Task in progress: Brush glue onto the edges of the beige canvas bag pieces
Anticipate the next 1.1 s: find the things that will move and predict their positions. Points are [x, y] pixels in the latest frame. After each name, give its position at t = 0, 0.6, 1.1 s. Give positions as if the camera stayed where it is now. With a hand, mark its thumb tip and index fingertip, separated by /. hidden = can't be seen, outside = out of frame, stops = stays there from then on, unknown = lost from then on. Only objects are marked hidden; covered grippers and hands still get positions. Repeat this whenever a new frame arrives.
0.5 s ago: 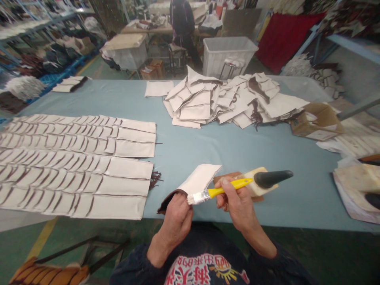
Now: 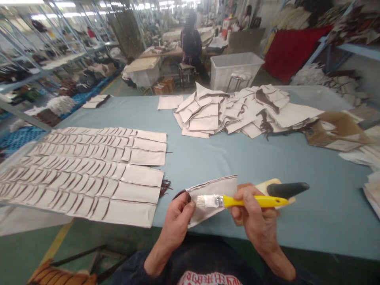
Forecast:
yellow-handled glue brush: [239, 202] [225, 201] [267, 195]
beige canvas bag piece: [209, 199] [206, 209] [208, 184]
left hand: [196, 200]/[202, 200] [199, 206]/[204, 200] [194, 177]/[196, 170]
right hand: [245, 191]/[234, 200] [233, 193]/[223, 199] [274, 187]/[265, 191]

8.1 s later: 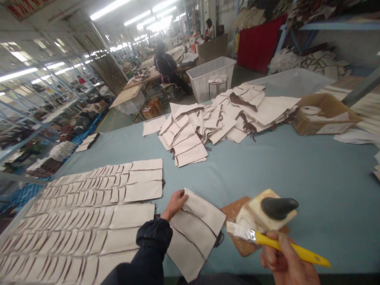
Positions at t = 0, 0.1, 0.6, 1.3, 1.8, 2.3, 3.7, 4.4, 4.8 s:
yellow-handled glue brush: hidden [272, 242] [219, 234] [189, 251] [180, 260] [177, 261] [198, 263] outside [201, 282]
beige canvas bag piece: [195, 233] [193, 236] [197, 262] outside outside outside [174, 233] [173, 238] [170, 244]
left hand: [191, 195]/[190, 198] [189, 199]/[190, 201] [184, 239]/[190, 233] [162, 274]/[175, 253] [157, 269]/[171, 249] [156, 267]/[170, 248] [168, 260]/[182, 257] [167, 263]/[180, 271] [169, 262]/[181, 261]

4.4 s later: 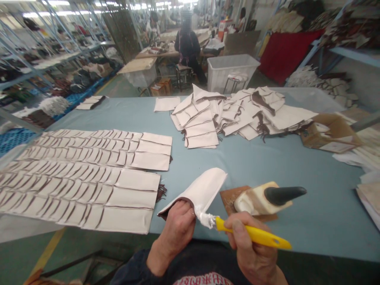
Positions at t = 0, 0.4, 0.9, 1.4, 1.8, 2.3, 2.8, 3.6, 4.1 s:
yellow-handled glue brush: [242, 230] [238, 220] [253, 214] [233, 203] [223, 189] [221, 201] [232, 211] [237, 211] [232, 208]
beige canvas bag piece: [197, 194] [195, 197] [194, 195] [194, 194] [195, 196] [196, 195] [198, 198] [198, 207] [198, 212]
left hand: [192, 211]/[203, 218] [194, 210]/[205, 211] [180, 170]/[183, 169] [179, 188]/[180, 186] [183, 198]/[189, 186] [185, 209]/[193, 213] [188, 215]/[194, 223] [188, 220]/[200, 217] [189, 224]/[200, 228]
right hand: [236, 219]/[227, 228] [243, 206]/[232, 217] [256, 204]/[245, 210] [233, 193]/[226, 201] [224, 180]/[218, 187] [221, 192]/[216, 202] [229, 201]/[222, 209] [236, 201]/[228, 209] [231, 194]/[225, 204]

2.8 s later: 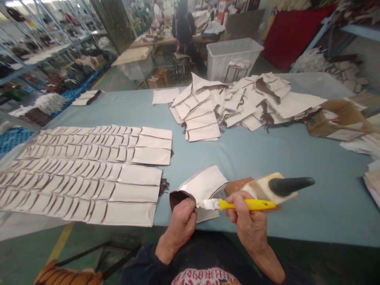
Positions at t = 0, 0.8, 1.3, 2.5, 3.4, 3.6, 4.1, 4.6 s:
yellow-handled glue brush: [236, 204] [242, 205] [237, 202] [236, 192] [231, 194] [222, 192] [232, 192] [220, 194]
beige canvas bag piece: [201, 192] [200, 202] [201, 206] [208, 206] [214, 219] [209, 213] [204, 208] [201, 205]
left hand: [191, 209]/[197, 217] [190, 214]/[203, 211] [192, 218]/[203, 222] [199, 214]/[208, 211] [201, 214]/[205, 202] [198, 210]/[203, 199] unknown
right hand: [233, 194]/[225, 203] [241, 194]/[232, 203] [236, 188]/[229, 198] [235, 181]/[228, 192] [228, 191]/[222, 198] [221, 187]/[216, 193] [231, 185]/[225, 190] [220, 188]/[215, 194]

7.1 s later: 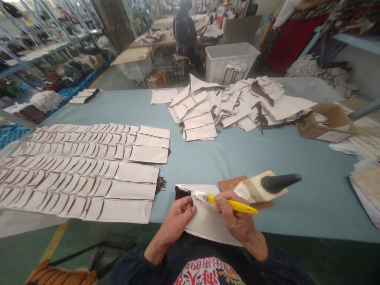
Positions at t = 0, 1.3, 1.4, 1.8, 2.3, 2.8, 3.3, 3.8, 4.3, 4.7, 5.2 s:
yellow-handled glue brush: [224, 203] [205, 183] [203, 182] [208, 169] [235, 198] [235, 217] [250, 219] [241, 208] [241, 189] [230, 184] [242, 198]
beige canvas bag piece: [207, 212] [201, 210] [200, 211] [199, 198] [200, 195] [207, 191] [209, 189] [209, 188] [216, 208] [216, 212] [215, 222]
left hand: [201, 208]/[204, 202] [195, 201]/[201, 196] [197, 199]/[201, 195] [192, 211]/[195, 212] [194, 208]/[199, 216] [200, 206]/[203, 216] [200, 205]/[204, 214] [205, 201]/[213, 203] [205, 197]/[211, 199] [201, 199]/[207, 199] [198, 205]/[205, 202]
right hand: [221, 198]/[216, 204] [201, 181]/[198, 183] [199, 181]/[196, 182] [204, 166]/[202, 171] [226, 189]/[220, 196] [231, 208]/[226, 220] [234, 205]/[228, 214] [238, 198]/[230, 210] [234, 184]/[225, 190] [224, 181]/[219, 190] [228, 191]/[219, 197]

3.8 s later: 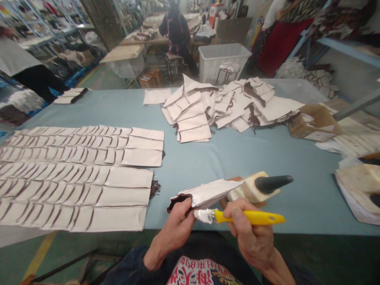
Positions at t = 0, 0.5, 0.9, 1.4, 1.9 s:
yellow-handled glue brush: [237, 217] [237, 197] [226, 193] [238, 208] [217, 220]
beige canvas bag piece: [205, 194] [212, 217] [211, 221] [211, 232] [208, 236]
left hand: [200, 208]/[209, 209] [200, 206]/[207, 206] [196, 208]/[203, 207] [193, 215]/[200, 210] [194, 219]/[200, 215]
right hand: [234, 207]/[226, 220] [229, 192]/[221, 198] [219, 190]/[214, 199] [224, 201]/[215, 206] [215, 225]/[210, 227]

